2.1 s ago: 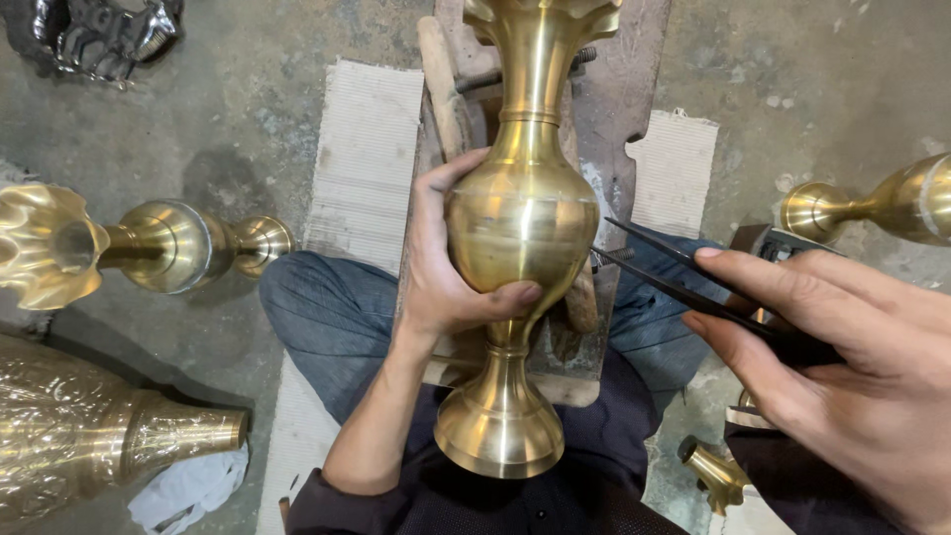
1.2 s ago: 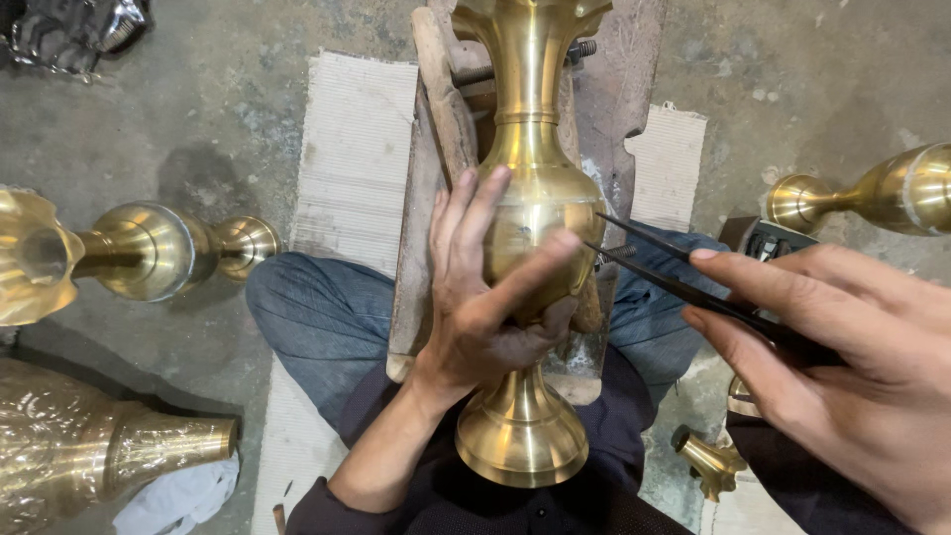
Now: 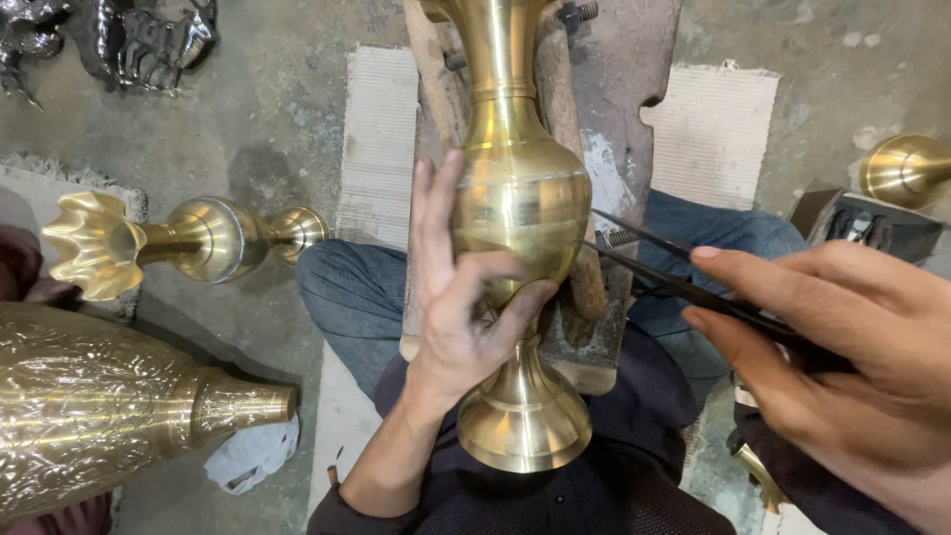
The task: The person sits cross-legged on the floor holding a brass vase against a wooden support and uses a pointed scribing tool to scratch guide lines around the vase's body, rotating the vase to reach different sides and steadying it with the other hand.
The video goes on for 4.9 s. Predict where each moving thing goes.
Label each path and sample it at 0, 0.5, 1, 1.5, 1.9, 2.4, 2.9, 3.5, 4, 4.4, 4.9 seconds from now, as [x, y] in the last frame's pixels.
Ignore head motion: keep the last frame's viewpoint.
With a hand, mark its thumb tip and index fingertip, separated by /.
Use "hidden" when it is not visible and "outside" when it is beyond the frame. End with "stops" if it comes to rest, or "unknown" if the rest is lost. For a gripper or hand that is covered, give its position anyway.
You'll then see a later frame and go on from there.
brass vase with fluted rim: [519, 213] [511, 212] [512, 211] [511, 208] [505, 220] [515, 225] [515, 224] [517, 222] [513, 226] [509, 229] [493, 215]
black metal scribing divider: [713, 290] [642, 278] [638, 278] [626, 273] [610, 261] [557, 254] [540, 269] [544, 262] [567, 274] [589, 276] [543, 279]
left hand: [552, 282]/[520, 263] [555, 286]/[560, 247] [556, 285]/[562, 248] [554, 285]/[557, 254] [550, 284]/[479, 246] [550, 282]/[512, 231] [543, 278]/[520, 239] [541, 279]/[522, 241] [540, 294]/[518, 236] [552, 298]/[469, 177] [593, 269]/[575, 187]
right hand: [702, 323]/[705, 245] [646, 317]/[635, 247] [649, 322]/[631, 244] [636, 309]/[616, 239] [621, 319]/[613, 247] [623, 316]/[682, 338] [614, 293]/[668, 306] [621, 290]/[674, 311] [669, 281]/[626, 272] [643, 327]/[602, 254] [639, 278]/[684, 293]

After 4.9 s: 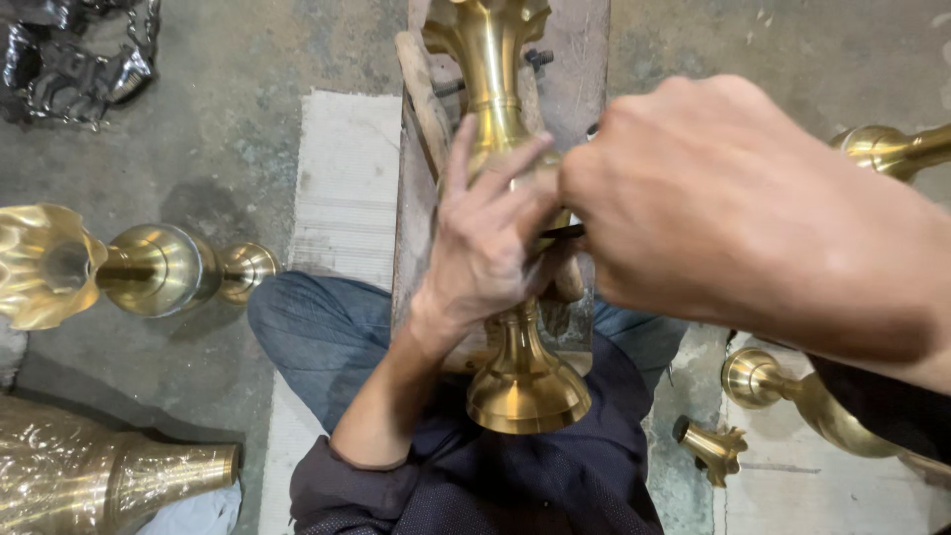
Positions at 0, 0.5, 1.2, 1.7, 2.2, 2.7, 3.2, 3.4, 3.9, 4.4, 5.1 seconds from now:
black metal scribing divider: [568, 230] [578, 215] [593, 195] [590, 194] [596, 206] [569, 228] [592, 237] [599, 232] [600, 247] [652, 243] [713, 239]
left hand: [594, 232]/[579, 164] [557, 199]/[561, 205] [537, 214]/[492, 128] [538, 217]/[495, 132] [538, 218]/[496, 135] [490, 225]/[495, 140] [499, 233]/[495, 136] [493, 236]/[495, 136] [483, 223]/[498, 144] [486, 224]/[497, 147] [568, 274]/[496, 165]
right hand: [647, 215]/[679, 223] [476, 173]/[506, 110] [616, 229]/[581, 186] [625, 222]/[576, 177] [621, 250]/[599, 190] [589, 259]/[623, 248] [590, 230]/[618, 222] [600, 261]/[576, 205] [609, 278]/[577, 226] [634, 213]/[606, 197] [690, 267]/[691, 203]

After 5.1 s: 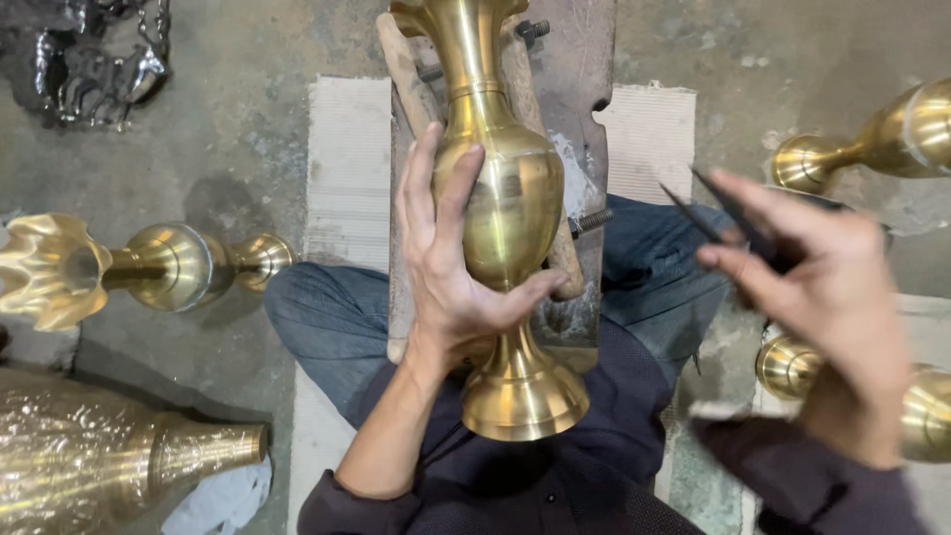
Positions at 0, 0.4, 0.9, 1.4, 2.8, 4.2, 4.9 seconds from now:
brass vase with fluted rim: [502, 199] [495, 195] [496, 193] [498, 189] [296, 204] [258, 176] [178, 99]
black metal scribing divider: [731, 227] [704, 269] [700, 253] [678, 269] [670, 268] [666, 268] [654, 261]
left hand: [560, 273]/[471, 157] [518, 259]/[414, 152] [548, 296]/[402, 198] [532, 282]/[450, 179] [373, 313]/[180, 236] [332, 282]/[155, 203] [281, 158]/[165, 113]
right hand: [705, 259]/[706, 187] [681, 298]/[708, 226] [666, 269]/[715, 232] [651, 262]/[695, 238] [638, 258]/[682, 244] [635, 257]/[679, 239] [620, 234]/[671, 210]

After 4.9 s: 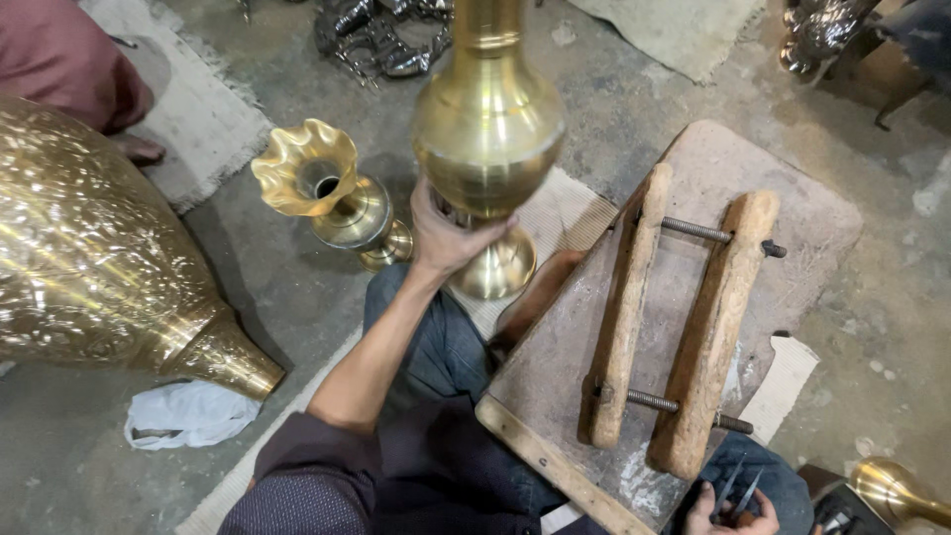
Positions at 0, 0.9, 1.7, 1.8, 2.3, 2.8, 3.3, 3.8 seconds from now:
brass vase with fluted rim: [487, 137] [448, 144] [437, 141] stops
brass vase with fluted rim: [351, 213] [351, 213] [351, 213] [351, 214] [293, 208] [504, 284] [699, 351] [691, 349]
left hand: [524, 222]/[468, 137] [462, 135]/[425, 114] [423, 251]/[407, 249] [412, 247]/[383, 246] [359, 190]/[308, 186] [519, 409]/[536, 354] [670, 454]/[660, 395] [661, 463]/[632, 408]
right hand: [712, 452]/[775, 467] [704, 434]/[760, 445] [700, 428]/[766, 450] [693, 435]/[763, 451] [708, 463]/[757, 477] [710, 471]/[763, 485] [725, 488]/[774, 498] [724, 489]/[772, 495]

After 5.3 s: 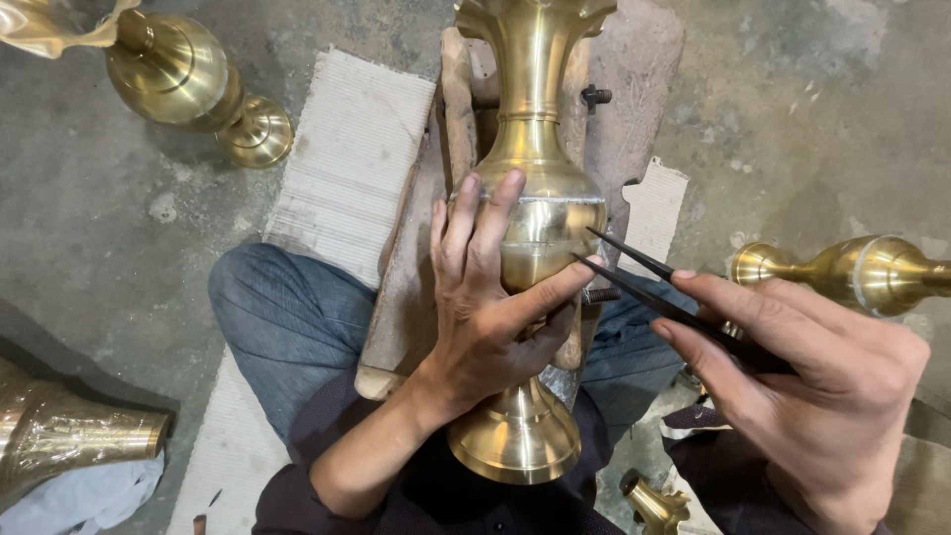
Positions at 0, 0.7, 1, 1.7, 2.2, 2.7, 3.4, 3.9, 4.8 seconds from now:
black metal scribing divider: [684, 303] [674, 302] [674, 299] [594, 262] [651, 282] [653, 279] [651, 279] [594, 270] [630, 274]
left hand: [573, 296]/[594, 268] [568, 300]/[592, 268] [567, 296]/[591, 269] [579, 296]/[590, 272] [562, 303]/[598, 258] [557, 310]/[593, 262] [560, 305]/[595, 264] [567, 295]/[595, 259] [557, 314]/[590, 266]
right hand: [671, 323]/[691, 264] [665, 325]/[682, 264] [670, 325]/[681, 261] [698, 327]/[632, 264] [657, 312]/[657, 267] [674, 321]/[665, 263] [675, 319]/[668, 263] [706, 341]/[636, 277] [685, 318]/[661, 268]

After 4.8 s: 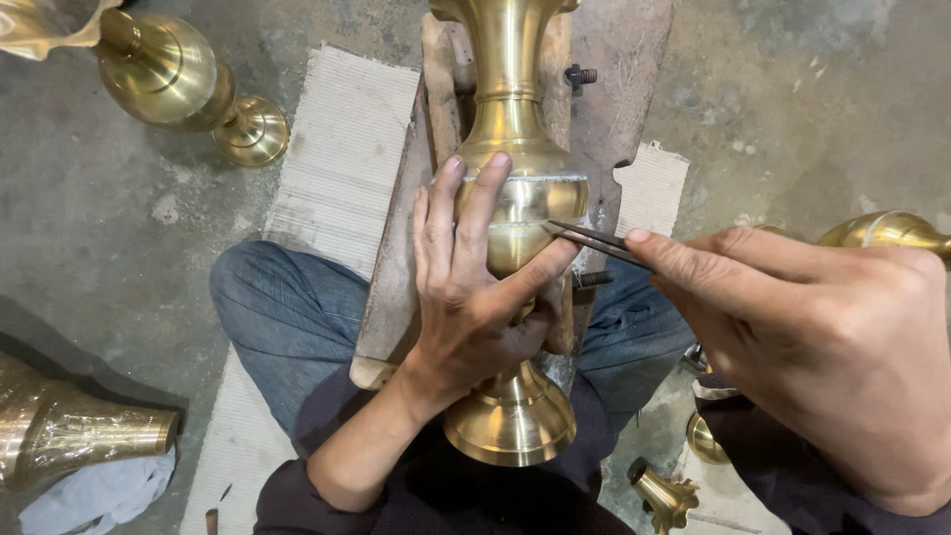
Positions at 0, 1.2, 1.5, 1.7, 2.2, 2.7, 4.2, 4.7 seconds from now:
black metal scribing divider: [612, 247] [606, 268] [592, 272] [594, 271] [610, 292] [621, 284] [646, 229] [631, 238]
left hand: [547, 295]/[576, 243] [566, 279]/[580, 231] [565, 275]/[582, 233] [564, 272]/[580, 243] [553, 281]/[486, 259] [556, 284]/[490, 263] [554, 278]/[519, 158] [549, 283]/[518, 160]
right hand: [670, 290]/[643, 239] [650, 319]/[586, 254] [635, 319]/[575, 261] [635, 312]/[579, 261] [658, 344]/[608, 298] [667, 323]/[624, 296] [704, 256]/[609, 210] [661, 270]/[608, 196]

